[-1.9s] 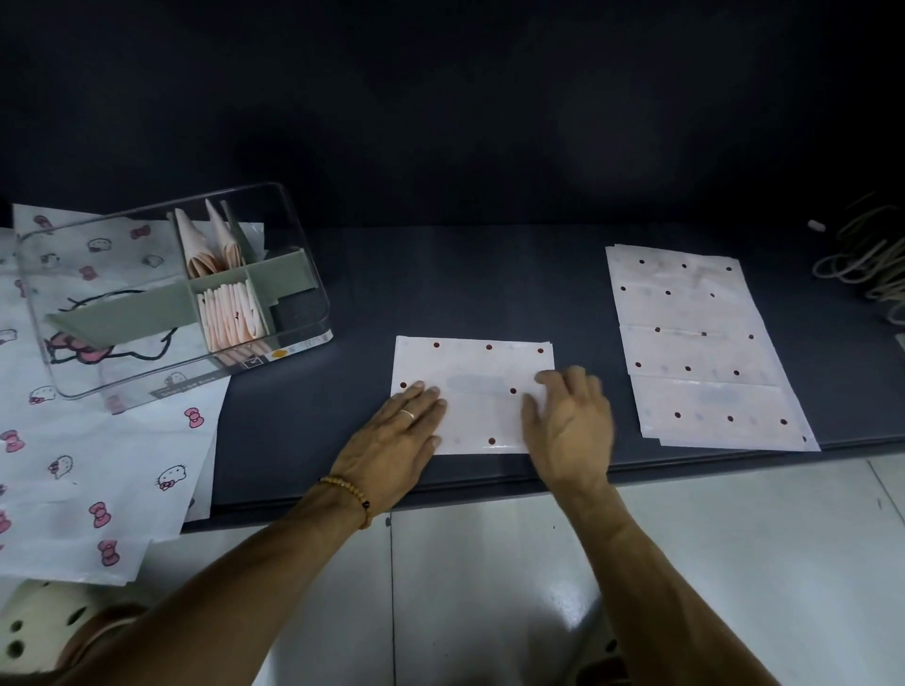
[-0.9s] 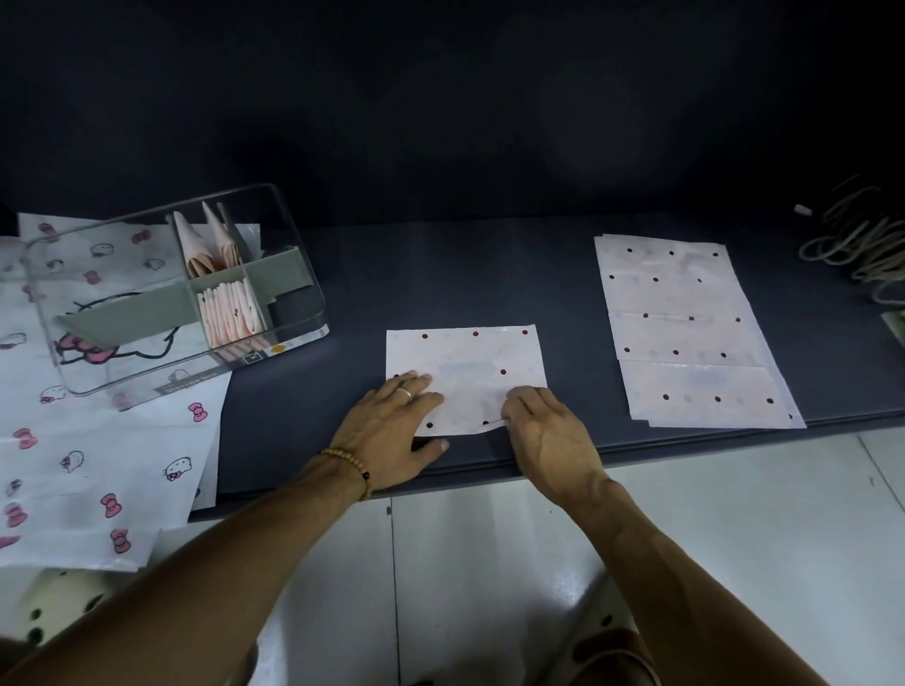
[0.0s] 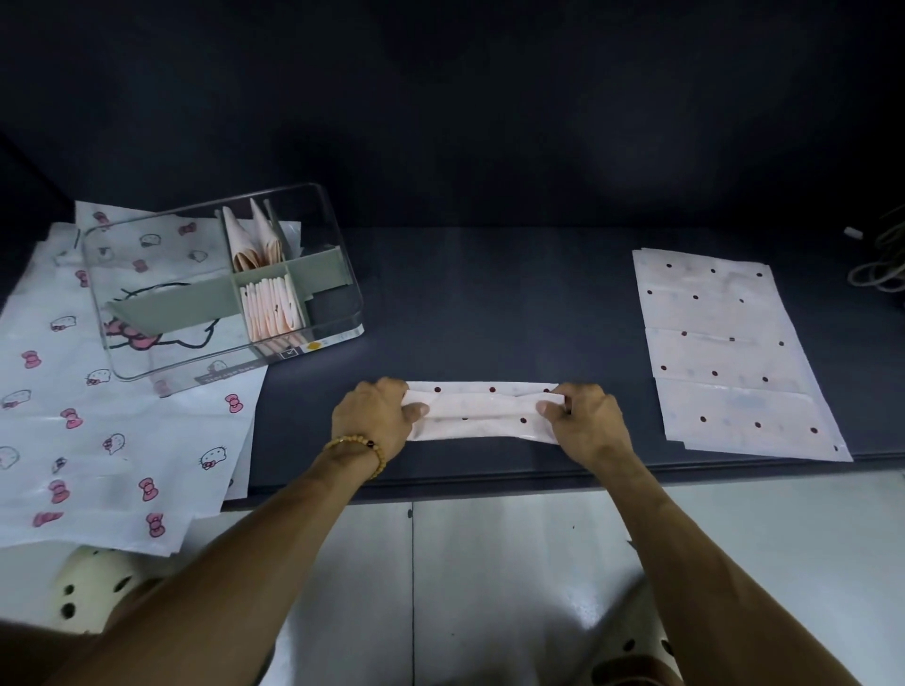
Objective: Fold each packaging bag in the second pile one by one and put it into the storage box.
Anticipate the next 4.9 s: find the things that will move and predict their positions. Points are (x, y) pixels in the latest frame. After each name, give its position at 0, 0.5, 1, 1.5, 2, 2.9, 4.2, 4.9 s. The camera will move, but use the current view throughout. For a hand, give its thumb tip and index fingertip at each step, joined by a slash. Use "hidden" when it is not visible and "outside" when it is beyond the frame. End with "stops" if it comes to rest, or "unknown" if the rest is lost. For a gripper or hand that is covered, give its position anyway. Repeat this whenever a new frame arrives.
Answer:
pink polka-dot packaging bag: (484, 412) (482, 407) (493, 405) (487, 407) (468, 411) (462, 403) (465, 392) (480, 415)
left hand: (422, 397)/(400, 398) (412, 396)/(409, 364) (429, 419)/(443, 375) (428, 416)/(440, 374) (432, 504)/(440, 436) (441, 411)/(422, 442) (502, 423)/(521, 384) (469, 385)/(481, 344)
right hand: (542, 399)/(552, 400) (534, 387)/(557, 405) (443, 418)/(444, 376) (549, 420)/(552, 381) (499, 458)/(486, 422) (489, 411)/(488, 406) (505, 436)/(521, 393) (500, 439)/(520, 402)

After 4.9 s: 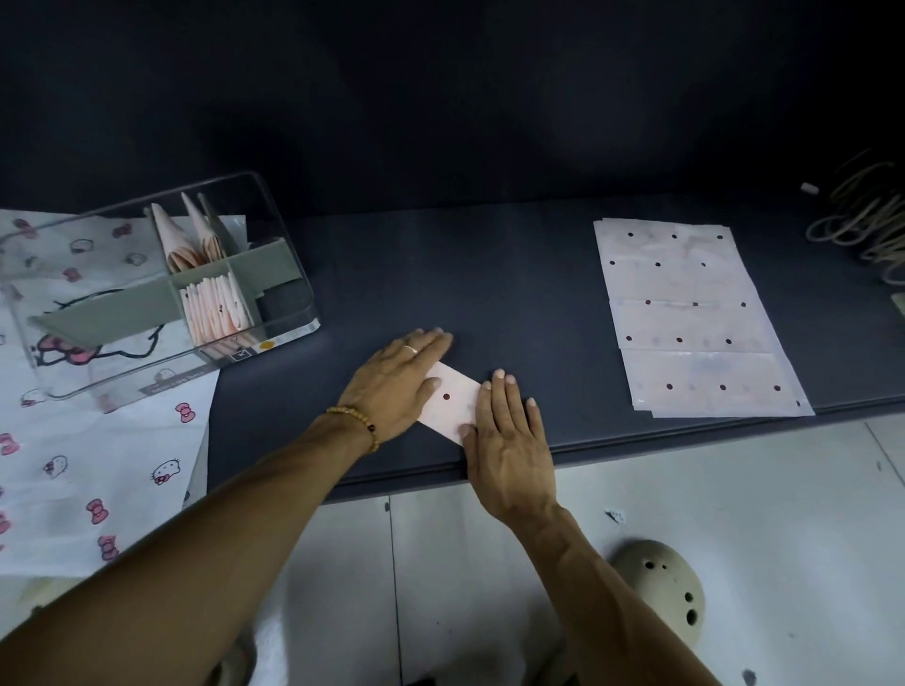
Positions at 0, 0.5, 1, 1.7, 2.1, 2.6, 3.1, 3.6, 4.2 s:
pink polka-dot packaging bag: (448, 402) (403, 362) (297, 248) (205, 232) stops
pink polka-dot packaging bag: (693, 315) (693, 315) (693, 315) (693, 315) (693, 315) (693, 315) (659, 322) (538, 325) (455, 361)
left hand: (432, 372)/(442, 329) (384, 343)/(380, 347) (197, 230)/(174, 235) (145, 242)/(137, 233) (127, 240)/(135, 235) (387, 295)/(389, 279) (623, 373)/(615, 337) (574, 372)/(589, 370) (400, 402)/(401, 423)
right hand: (468, 424)/(486, 384) (423, 359)/(434, 331) (311, 241)/(296, 244) (192, 225)/(198, 231) (188, 211)/(171, 221) (561, 300)/(555, 301) (680, 389)/(703, 372) (627, 380)/(624, 380) (504, 428)/(493, 431)

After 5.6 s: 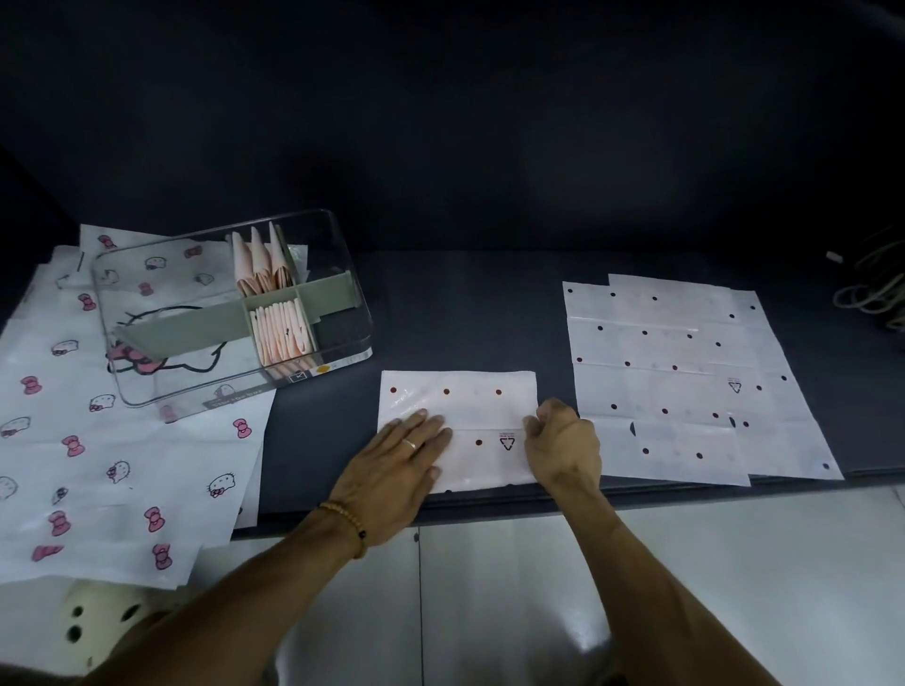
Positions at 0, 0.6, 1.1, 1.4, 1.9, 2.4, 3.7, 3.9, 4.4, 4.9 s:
pink polka-dot packaging bag: (458, 430) (454, 418) (452, 426) (456, 428) (452, 430) (446, 447) (453, 443) (452, 444) (431, 452) (415, 454)
left hand: (434, 464)/(447, 424) (439, 469)/(442, 417) (438, 466)/(440, 415) (445, 471)/(444, 423) (411, 439)/(415, 436) (386, 431)/(366, 447) (408, 451)/(415, 403) (409, 458)/(406, 412) (399, 501)/(409, 472) (406, 451)/(386, 484)
right hand: (533, 411)/(542, 416) (452, 451)/(453, 413) (539, 470)/(527, 437) (520, 509)/(504, 478) (513, 434)/(516, 438) (511, 422)/(530, 440) (515, 454)/(513, 412) (506, 477)/(503, 438) (463, 505)/(451, 463) (454, 445)/(453, 453)

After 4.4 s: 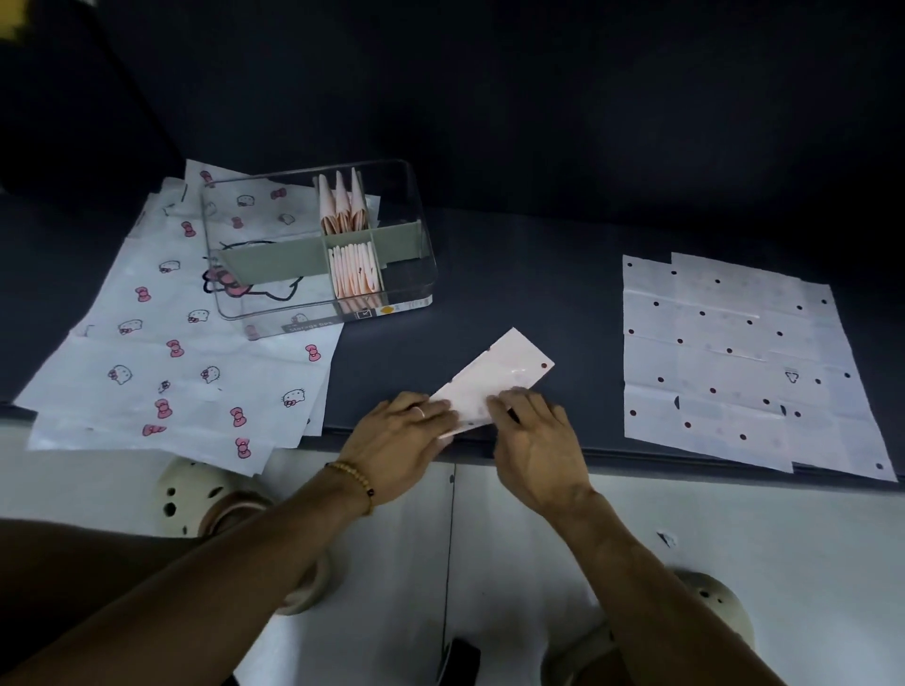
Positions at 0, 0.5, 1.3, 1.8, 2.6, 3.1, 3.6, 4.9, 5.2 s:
pink polka-dot packaging bag: (486, 385) (475, 388) (474, 397) (477, 398) (471, 398) (476, 399) (436, 244) (347, 195) (355, 200)
left hand: (446, 433)/(457, 411) (456, 390)/(437, 415) (457, 411)/(463, 387) (456, 417)/(447, 407) (433, 380)/(444, 343) (469, 369)/(471, 370) (377, 223)/(377, 225) (321, 207)/(316, 198) (323, 219)/(327, 210)
right hand: (503, 447)/(496, 409) (501, 393)/(499, 400) (493, 373)/(498, 370) (505, 419)/(515, 388) (503, 415)/(512, 375) (504, 401)/(519, 362) (449, 241)/(442, 243) (347, 194)/(339, 194) (440, 187)/(425, 185)

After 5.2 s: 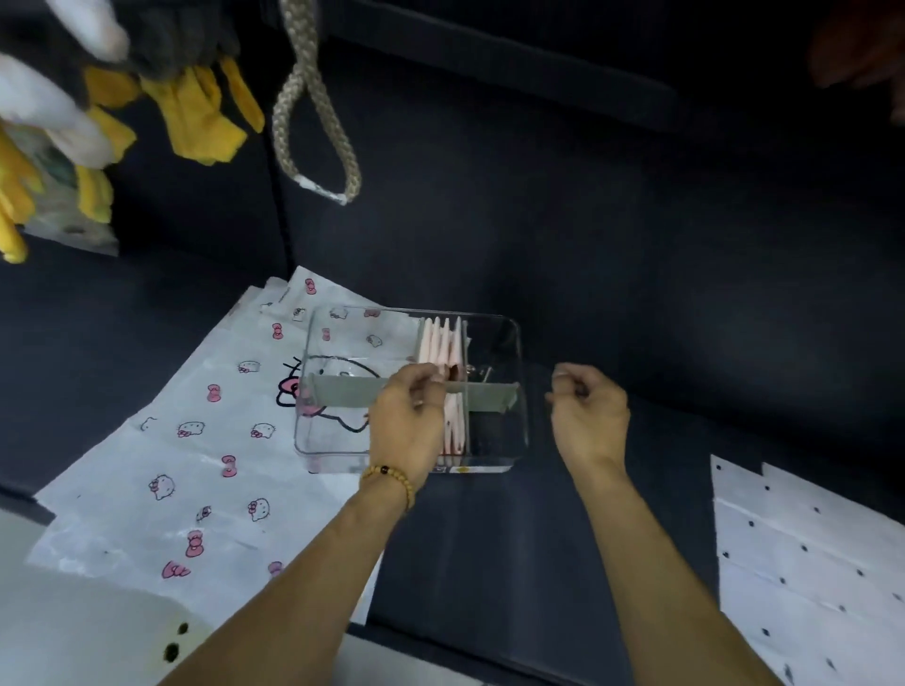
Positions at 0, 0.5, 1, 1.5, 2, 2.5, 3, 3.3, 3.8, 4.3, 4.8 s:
pink polka-dot packaging bag: (799, 587) (799, 587) (751, 591) (608, 555) (560, 573) (553, 574) (558, 572) (561, 573) (559, 575) (557, 567) (550, 554)
left hand: (435, 375)/(442, 367) (726, 612)/(712, 571) (735, 664)/(752, 663) (591, 629)/(592, 639) (533, 599)/(522, 601) (509, 601)/(508, 587) (530, 611)/(544, 562) (540, 627)/(554, 565) (539, 626)/(551, 562) (545, 636)/(547, 564) (523, 577)/(514, 568)
right hand: (563, 370)/(549, 367) outside outside outside/(657, 634) (649, 625)/(643, 640) (660, 626)/(675, 667) (649, 604)/(663, 646) (655, 614)/(680, 605) (608, 673)/(610, 606) outside/(614, 668) (647, 628)/(649, 626)

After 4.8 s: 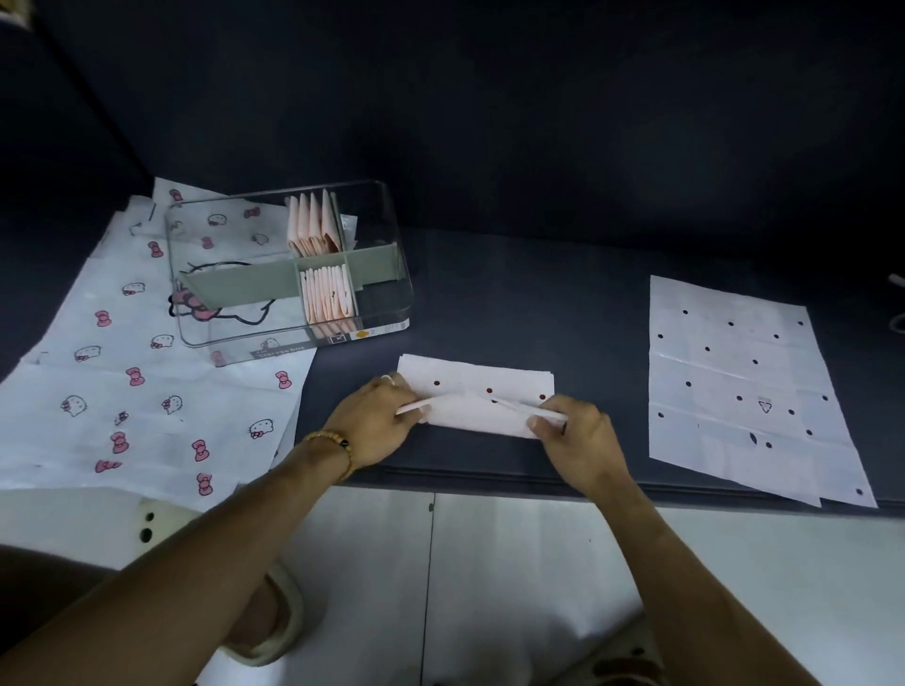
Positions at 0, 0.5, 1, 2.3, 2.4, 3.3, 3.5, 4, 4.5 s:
pink polka-dot packaging bag: (477, 397) (470, 404) (475, 405) (455, 420) (455, 420) (447, 406) (448, 407) (449, 414) (428, 401)
left hand: (421, 404)/(420, 402) (408, 374)/(383, 393) (404, 402)/(422, 369) (408, 496)/(409, 436) (401, 487)/(422, 445) (434, 406)/(417, 420) (435, 410)/(428, 386) (431, 428)/(423, 407) (462, 424)/(481, 383)
right hand: (532, 419)/(536, 418) (533, 395)/(540, 416) (532, 390)/(542, 406) (492, 457)/(489, 438) (495, 461)/(489, 439) (472, 409)/(475, 409) (472, 403)/(478, 402) (476, 439)/(494, 406) (472, 439)/(484, 395)

